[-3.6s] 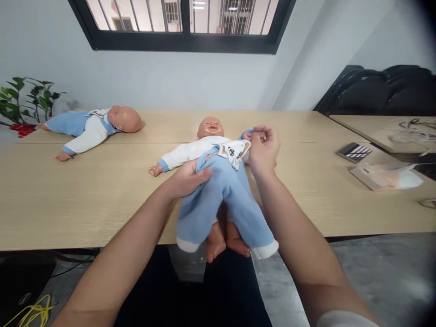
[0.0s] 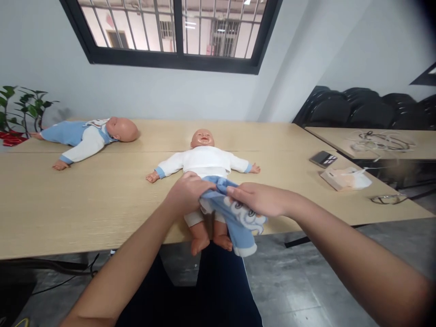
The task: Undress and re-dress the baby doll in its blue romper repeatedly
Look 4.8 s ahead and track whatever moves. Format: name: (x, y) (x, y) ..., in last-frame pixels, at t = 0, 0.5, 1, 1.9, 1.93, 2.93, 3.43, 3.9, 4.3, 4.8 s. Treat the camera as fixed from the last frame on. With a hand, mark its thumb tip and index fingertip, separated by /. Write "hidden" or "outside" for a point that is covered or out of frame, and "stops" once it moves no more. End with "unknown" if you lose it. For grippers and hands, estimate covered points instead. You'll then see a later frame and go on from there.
blue fleece romper: (233, 211) (247, 263) (225, 249) (194, 242) (193, 242) (189, 240) (186, 238) (186, 238) (185, 238) (191, 238)
left hand: (206, 194)/(214, 193) (227, 263)/(231, 265) (198, 240)/(211, 239) (173, 220)/(159, 221) (172, 220)/(159, 223) (166, 225)/(155, 230) (163, 229)/(157, 231) (164, 229)/(152, 241) (160, 227)/(157, 225) (175, 225)/(176, 227)
right hand: (224, 185)/(237, 210) (183, 216)/(202, 209) (195, 181)/(196, 186) (183, 208)/(194, 206) (182, 209)/(193, 208) (179, 214)/(183, 204) (178, 215)/(181, 203) unknown

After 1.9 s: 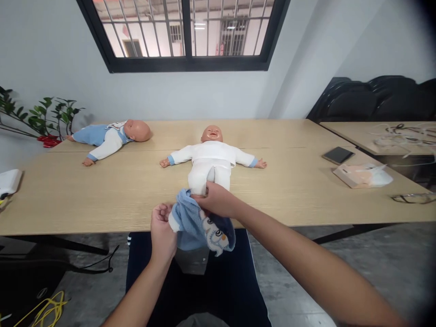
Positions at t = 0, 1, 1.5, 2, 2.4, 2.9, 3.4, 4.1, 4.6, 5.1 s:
blue fleece romper: (198, 227) (194, 226) (192, 224) (192, 225) (191, 224) (197, 224) (204, 206) (209, 180) (209, 184) (213, 183)
left hand: (180, 208)/(168, 210) (175, 212)/(165, 217) (173, 216)/(167, 217) (173, 216)/(163, 226) (169, 214)/(167, 212) (182, 213)/(184, 216) (176, 215)/(178, 211) (189, 227)/(185, 224) (178, 216)/(171, 225) (223, 137)/(225, 150)
right hand: (189, 198)/(199, 198) (185, 202)/(190, 195) (185, 204)/(188, 193) unknown

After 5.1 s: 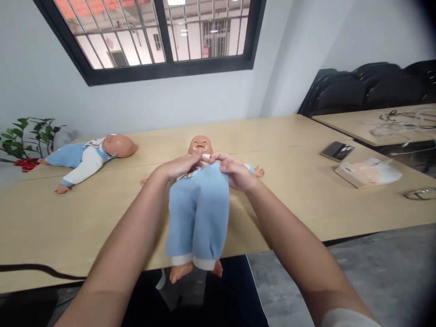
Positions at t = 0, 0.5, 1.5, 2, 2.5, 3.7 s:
blue fleece romper: (200, 205) (205, 208) (201, 215) (202, 204) (200, 201) (196, 200)
left hand: (205, 150)/(212, 162) (217, 164)/(215, 173) (207, 183)/(198, 186) (215, 164)/(220, 169) (217, 172)/(218, 176) (209, 175)/(216, 168)
right hand: (218, 168)/(211, 162) (214, 178)/(208, 166) (210, 173)/(220, 182) (217, 172)/(215, 166) (217, 173)/(213, 175) (216, 171)/(210, 166)

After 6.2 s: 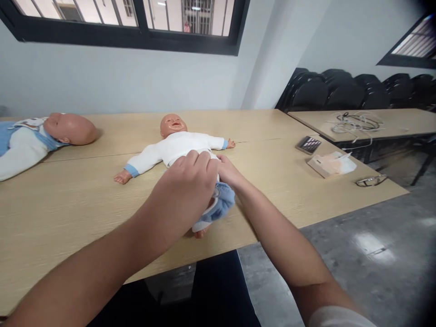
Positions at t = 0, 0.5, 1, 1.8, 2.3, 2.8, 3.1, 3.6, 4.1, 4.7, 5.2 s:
blue fleece romper: (219, 202) (222, 207) (220, 184) (207, 183) (208, 179) (209, 181) (209, 181) (206, 183) (203, 186) (200, 185) (203, 181)
baby doll in white top: hidden hidden (191, 149) (185, 149) (188, 151) (189, 150) (188, 151) (188, 151) (184, 153) stops
left hand: (204, 183)/(208, 179) (225, 184)/(222, 189) (203, 195)/(212, 186) (195, 182)/(195, 170) (206, 196)/(203, 184) (221, 202)/(228, 188) (200, 187)/(205, 186) (188, 188)/(184, 189) (188, 189)/(187, 186) (175, 176)/(171, 178) (176, 169)/(175, 171)

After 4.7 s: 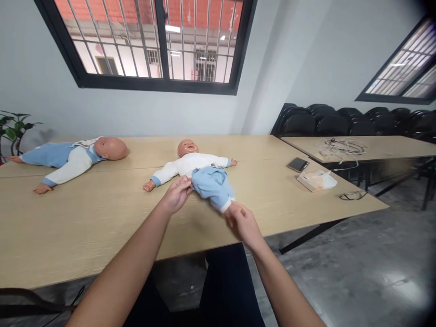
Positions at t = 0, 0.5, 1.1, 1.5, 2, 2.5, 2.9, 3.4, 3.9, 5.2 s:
blue fleece romper: (211, 183) (212, 184) (213, 185) (210, 186) (206, 185) (207, 185) (206, 185) (208, 194) (208, 194) (208, 198)
baby doll in white top: (196, 166) (197, 166) (198, 165) (197, 166) (197, 169) (198, 170) (196, 171) (200, 173) stops
left hand: (192, 181)/(187, 184) (191, 178)/(189, 180) (201, 186)/(202, 183) (194, 188)/(199, 183) (189, 184)/(188, 185) (196, 193)/(192, 190) (187, 184)/(184, 183) (181, 215)/(178, 209) (185, 249)/(180, 233) (215, 248)/(219, 239)
right hand: (230, 206)/(224, 203) (232, 206)/(225, 202) (228, 211)/(224, 202) (238, 204)/(228, 205) (243, 208)/(237, 205) (248, 188)/(243, 203) (251, 191)/(248, 210) (194, 245)/(203, 223) (185, 253)/(190, 229) (220, 201)/(218, 195)

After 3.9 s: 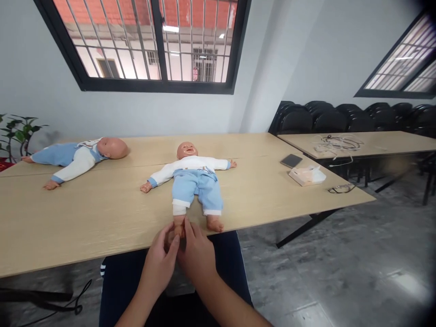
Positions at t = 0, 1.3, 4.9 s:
baby doll in white top: (193, 168) (195, 170) (198, 176)
left hand: (178, 235)/(175, 223) (205, 235)/(209, 227) (172, 187)/(165, 182)
right hand: (179, 239)/(184, 218) (212, 194)/(210, 189) (205, 184)/(204, 177)

